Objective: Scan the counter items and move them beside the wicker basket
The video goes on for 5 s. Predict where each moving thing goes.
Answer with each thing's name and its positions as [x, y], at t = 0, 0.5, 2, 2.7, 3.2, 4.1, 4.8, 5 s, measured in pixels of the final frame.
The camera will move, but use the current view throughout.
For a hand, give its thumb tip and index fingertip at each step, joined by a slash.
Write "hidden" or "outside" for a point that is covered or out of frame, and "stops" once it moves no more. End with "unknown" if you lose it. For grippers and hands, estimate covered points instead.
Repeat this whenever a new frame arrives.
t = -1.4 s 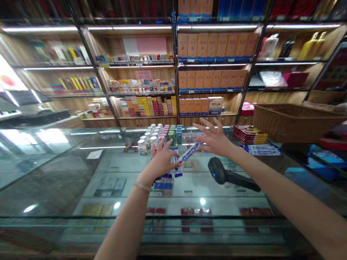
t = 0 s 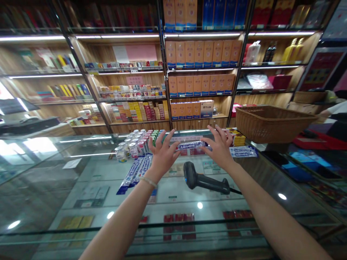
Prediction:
blue and white candy stick pack: [190, 145] [187, 150] [186, 153] [185, 149] [181, 148] [176, 145] stops
black handheld barcode scanner: [201, 180] [201, 180] [201, 180] [201, 180] [203, 162] [198, 163] [194, 167] [193, 174]
left hand: [180, 150]/[179, 145] [177, 155]/[178, 151] [179, 157]/[181, 153] [176, 154]/[176, 151] [173, 154]/[173, 150] [168, 151]/[167, 148] stops
right hand: [201, 146]/[201, 141] [198, 150]/[198, 147] [196, 151]/[196, 152] [196, 190]/[198, 167] [203, 170]/[201, 158] [197, 172]/[198, 162] [194, 172]/[197, 166] [189, 181]/[194, 172]

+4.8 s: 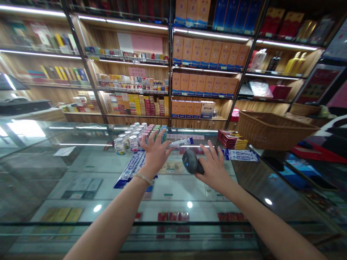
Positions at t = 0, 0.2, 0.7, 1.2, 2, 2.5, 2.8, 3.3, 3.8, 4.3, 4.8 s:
blue and white candy stick pack: [179, 143] [180, 143] [182, 143] [187, 146] [192, 146] [191, 146] [192, 147] [192, 146] [195, 142] [234, 140] [254, 147]
black handheld barcode scanner: [197, 166] [195, 172] stops
left hand: [172, 148]/[171, 144] [172, 148]/[172, 145] [174, 149]/[174, 145] [178, 150]/[179, 146] [184, 150]/[182, 143] [180, 147]/[179, 147] [182, 148]/[181, 148] [182, 150]/[181, 145] [183, 146]/[183, 142] [215, 143]/[216, 140] [238, 150]/[238, 147]
right hand: [196, 171]/[199, 165] [190, 179]/[195, 170] [198, 156]/[200, 140] [199, 152]/[198, 144] [203, 145]/[202, 144] [200, 148]/[201, 142] [201, 147]/[202, 144] [202, 148]/[203, 142] [203, 145]/[204, 139] [237, 143]/[238, 137] [259, 150]/[258, 144]

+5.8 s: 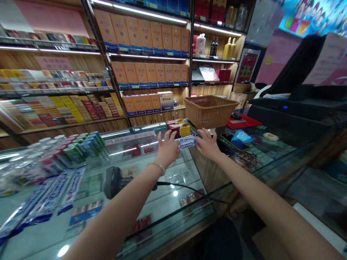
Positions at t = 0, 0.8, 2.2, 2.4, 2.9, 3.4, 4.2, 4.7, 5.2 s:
blue and white candy stick pack: [187, 144] [187, 152] stops
blue and white candy stick pack: [73, 188] [73, 188] [73, 188] [73, 188] [73, 188] [73, 188] [73, 188] [86, 193] [93, 191]
left hand: [178, 149]/[179, 146] [174, 151]/[177, 137] [95, 153]/[97, 140] [76, 161]/[80, 148] [56, 173]/[59, 162] [47, 187]/[44, 175] [73, 208]/[70, 193] [83, 207]/[89, 188] [87, 203]/[98, 186]
right hand: [198, 144]/[195, 140] [197, 145]/[193, 135] [144, 148]/[142, 135] [132, 153]/[130, 139] [135, 156]/[133, 143] [132, 159]/[130, 147] [93, 160]/[88, 150] [108, 164]/[96, 158] [116, 172]/[107, 171]

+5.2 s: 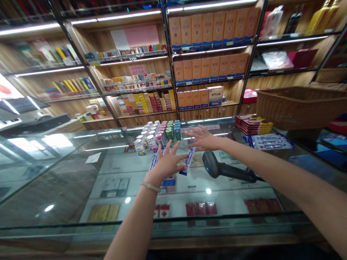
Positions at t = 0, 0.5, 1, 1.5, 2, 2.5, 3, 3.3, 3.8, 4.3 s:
blue and white candy stick pack: [188, 160] [191, 155] [198, 146] [208, 134] stops
left hand: [185, 167]/[189, 157] [183, 160]/[182, 160] [186, 149]/[185, 151] [192, 134]/[191, 135] [200, 142]/[199, 131] [201, 141]/[198, 136] [201, 140]/[198, 135] [201, 140]/[198, 139] [200, 140]/[196, 143] [201, 140]/[200, 135]
right hand: [195, 150]/[189, 147] [202, 149]/[198, 145] [210, 143]/[210, 142] [221, 131]/[220, 133] [222, 133]/[219, 135] [219, 137]/[217, 130] [219, 137]/[218, 132] [220, 136]/[219, 134] [220, 136]/[219, 132] [219, 137]/[219, 132]

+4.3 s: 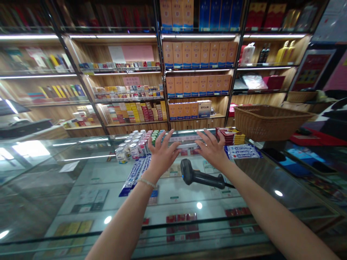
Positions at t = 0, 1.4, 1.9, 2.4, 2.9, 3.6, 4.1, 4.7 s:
blue and white candy stick pack: [187, 146] [180, 144] [174, 142] [175, 141] [175, 141] [176, 141] [176, 141] [179, 142]
black handheld barcode scanner: [197, 176] [195, 174] [198, 153] [198, 161] [199, 161] [195, 166] [194, 174] [197, 175]
left hand: [180, 150]/[179, 146] [173, 149]/[171, 144] [169, 147]/[166, 142] [169, 146]/[166, 143] [169, 147]/[166, 142] [170, 147]/[167, 142] [169, 147]/[167, 142] [172, 148]/[170, 142]
right hand: [196, 148]/[196, 143] [194, 181]/[197, 172] [197, 161]/[195, 155] [195, 170]/[193, 160] [197, 170]/[193, 157] [196, 173]/[198, 165] [196, 181]/[196, 173] [200, 148]/[199, 133]

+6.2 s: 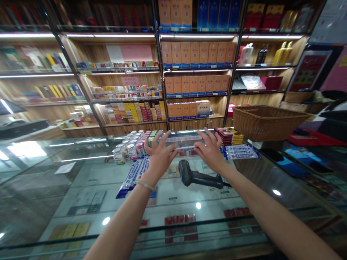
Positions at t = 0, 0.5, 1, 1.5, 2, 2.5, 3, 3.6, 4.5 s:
blue and white candy stick pack: [185, 148] [186, 149] [187, 147] [195, 141] [227, 142] [244, 147] [245, 150] [245, 151] hidden
left hand: [178, 150]/[175, 151] [179, 151]/[176, 151] [179, 151]/[177, 146] [185, 146]/[184, 141] [217, 146]/[217, 142] [234, 151]/[235, 147] [237, 153]/[240, 150] [238, 155]/[238, 148] [208, 144]/[205, 131]
right hand: [196, 148]/[195, 147] [195, 148]/[194, 144] [196, 149]/[196, 143] [205, 143]/[204, 136] [237, 144]/[236, 137] [254, 150]/[253, 145] [256, 154]/[255, 150] [256, 154]/[253, 149] [222, 145]/[221, 132]

